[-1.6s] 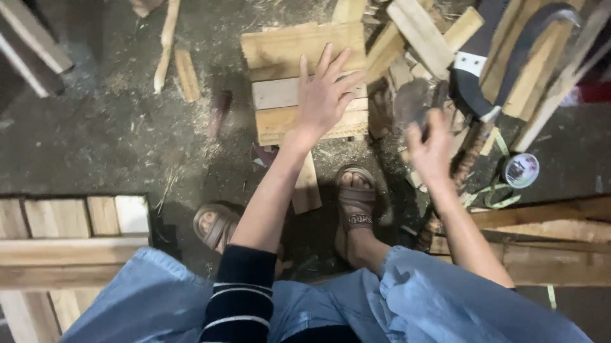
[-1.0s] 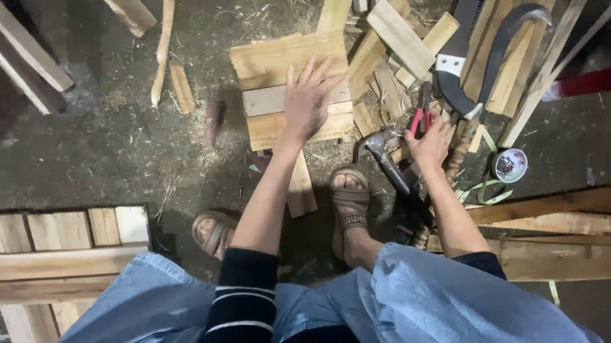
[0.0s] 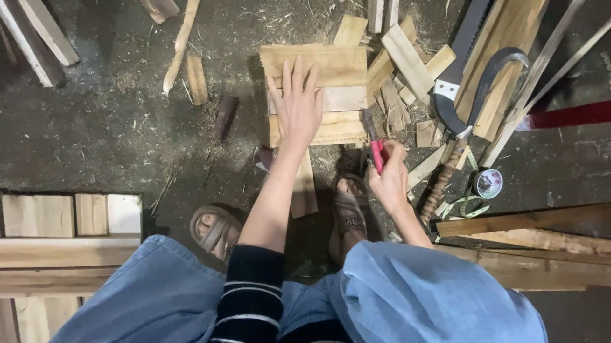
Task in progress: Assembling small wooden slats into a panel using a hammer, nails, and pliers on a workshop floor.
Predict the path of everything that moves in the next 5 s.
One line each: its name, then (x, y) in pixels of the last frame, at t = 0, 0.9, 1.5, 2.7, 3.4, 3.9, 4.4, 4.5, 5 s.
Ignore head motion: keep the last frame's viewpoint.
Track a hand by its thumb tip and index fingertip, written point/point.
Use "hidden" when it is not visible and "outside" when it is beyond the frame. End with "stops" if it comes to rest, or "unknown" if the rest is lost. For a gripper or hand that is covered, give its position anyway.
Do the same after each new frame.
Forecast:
red-handled pliers: (374, 143) (393, 137) (383, 134) (372, 132) (377, 132) (385, 140) (395, 156) (401, 154) (441, 171)
small metal nail: hidden hidden hidden hidden hidden hidden (368, 136) (371, 132) (406, 104)
left hand: (321, 89)/(314, 64) (323, 91)/(317, 66) (324, 92)/(320, 66) (326, 92)/(320, 66) (327, 90)/(319, 64) (337, 94)/(350, 73) (377, 127)/(376, 133) (377, 123)/(376, 130) (407, 101)/(400, 104)
right hand: (380, 170)/(388, 142) (388, 167)/(385, 137) (384, 161)/(380, 138) (373, 155)/(392, 134) (376, 156)/(382, 143) (378, 168)/(376, 149) (397, 180)/(401, 152) (402, 178)/(407, 147) (430, 195)/(425, 161)

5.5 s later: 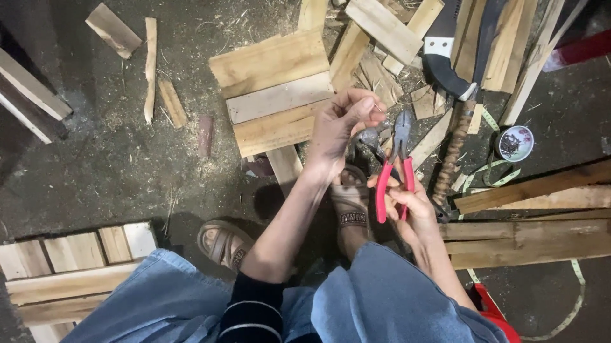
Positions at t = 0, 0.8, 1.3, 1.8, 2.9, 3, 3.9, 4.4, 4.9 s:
claw hammer with black handle: (382, 158) (382, 158) (382, 158) (382, 158) (382, 167) (382, 163) (339, 115) (340, 126) (344, 124)
red-handled pliers: (397, 164) (409, 139) (406, 151) stops
small metal nail: (379, 109) (320, 83) (329, 87) (342, 91) hidden hidden hidden hidden (326, 95)
left hand: (372, 100)/(374, 97) (325, 88)/(318, 77) (331, 86)/(327, 73) (333, 93)/(331, 89) (327, 92)/(326, 93) (327, 93)/(325, 94) (325, 98)/(322, 100) (327, 100)/(323, 102) (323, 100)/(326, 92)
right hand: (396, 193)/(392, 153) (394, 135)/(415, 109) (328, 93)/(330, 94) (353, 102)/(354, 88) (374, 164)/(382, 156) (378, 162)/(383, 155) (350, 107)/(358, 115) (355, 107)/(357, 119) (356, 113)/(361, 126)

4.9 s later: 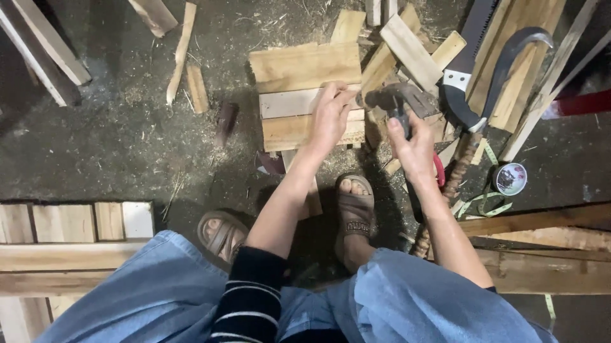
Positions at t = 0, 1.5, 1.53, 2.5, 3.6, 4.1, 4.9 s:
claw hammer with black handle: (403, 124) (392, 114) (391, 114) (401, 109) (395, 115) (399, 119) (401, 106)
left hand: (352, 103)/(356, 96) (347, 104)/(354, 103) (348, 104)/(355, 103) (348, 106)/(355, 104) (345, 109)/(351, 93) (342, 113)/(343, 86) (329, 102)/(333, 77)
right hand: (391, 118)/(393, 132) (373, 112)/(383, 123) (376, 112)/(387, 121) (388, 107)/(391, 123) (379, 113)/(386, 115) (396, 121)/(403, 117) (387, 96)/(390, 90)

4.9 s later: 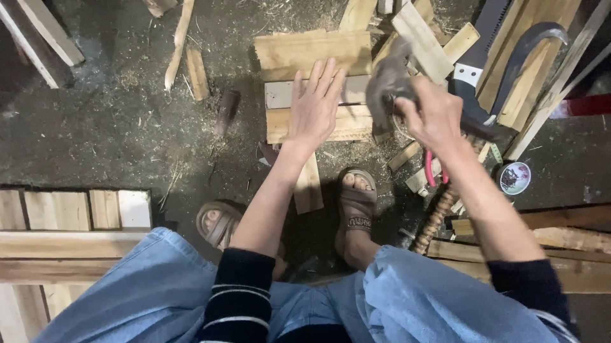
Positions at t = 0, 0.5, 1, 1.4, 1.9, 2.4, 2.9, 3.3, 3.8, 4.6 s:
claw hammer with black handle: (420, 103) (430, 103) (421, 106) (422, 135) (400, 168) (403, 189) stops
red-handled pliers: (434, 164) (434, 164) (434, 164) (434, 164) (434, 164) (445, 163) (427, 137) (431, 113) (433, 110) (402, 116)
left hand: (338, 94)/(343, 67) (333, 95)/(343, 66) (337, 95)/(344, 68) (370, 106)/(370, 91) (367, 99)/(364, 93) (365, 104)/(379, 80) (362, 99)/(374, 82) stops
right hand: (401, 91)/(403, 84) (411, 94)/(412, 87) (396, 95)/(396, 72) (412, 135)/(414, 130) (391, 161)/(399, 156) (434, 155)/(432, 150) (413, 149)/(415, 123) (416, 120)/(426, 85) (422, 112)/(431, 76) (396, 122)/(407, 115)

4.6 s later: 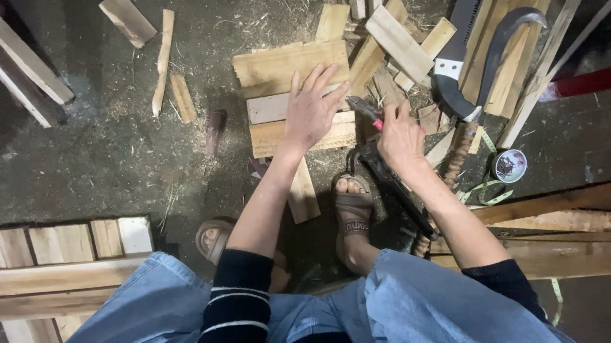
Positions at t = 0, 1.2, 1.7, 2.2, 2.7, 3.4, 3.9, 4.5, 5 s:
claw hammer with black handle: (392, 186) (392, 186) (392, 186) (392, 186) (392, 186) (392, 186) (392, 186) (392, 186) (377, 174)
red-handled pliers: (374, 116) (380, 96) (377, 92) (374, 94) (391, 118) (403, 166) (457, 173) (515, 196) (517, 213)
small metal nail: hidden (350, 101) (348, 100) (347, 99) (359, 103) (375, 137) (395, 137) (422, 149) hidden
left hand: (340, 103)/(349, 85) (345, 104)/(348, 85) (344, 105)/(351, 85) (347, 102)/(352, 82) (347, 96)/(352, 78) (378, 137)/(378, 123) (388, 128)/(385, 124) (420, 151)/(414, 146) (388, 174)/(370, 174)
right hand: (379, 122)/(389, 114) (389, 88)/(389, 80) (390, 90)/(399, 85) (394, 95)/(396, 80) (380, 133)/(381, 139) (365, 174)/(361, 186) (416, 167)/(402, 160) (421, 154)/(424, 159) (447, 169)/(441, 183)

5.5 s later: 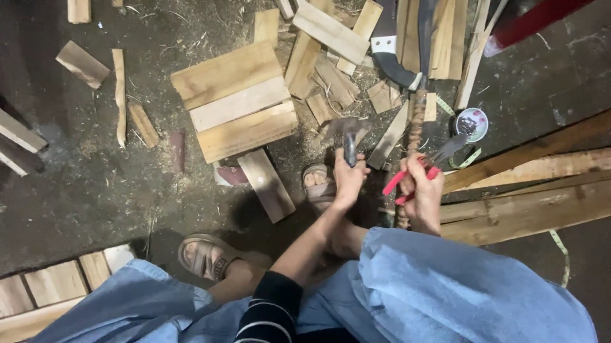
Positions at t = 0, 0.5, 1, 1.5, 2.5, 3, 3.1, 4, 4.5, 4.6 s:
claw hammer with black handle: (349, 151) (331, 155) (325, 159) (332, 139) (318, 147) (312, 179) (312, 182) (320, 193) stops
red-handled pliers: (425, 170) (470, 133) (416, 136) (394, 135) (375, 149) (373, 154) (372, 156) (387, 151) (392, 139) (399, 128)
small metal nail: hidden hidden (376, 144) (363, 139) hidden hidden hidden (363, 149) (361, 147) (366, 140)
left hand: (360, 164)/(354, 154) (342, 129)/(355, 115) (317, 131)/(343, 143) (339, 134)/(331, 133) (339, 138)/(328, 138) (339, 148)/(335, 147) (336, 150)/(334, 148) (346, 155)/(347, 157) (346, 152)/(344, 152) (344, 152)/(342, 152)
right hand: (413, 155)/(415, 164) (448, 128)/(449, 127) (387, 136)/(382, 137) (367, 140)/(370, 139) (372, 142)/(365, 135) (361, 139)/(363, 138) (359, 139)/(364, 139) (361, 150)/(366, 145) (370, 139)/(367, 135) (380, 133)/(373, 129)

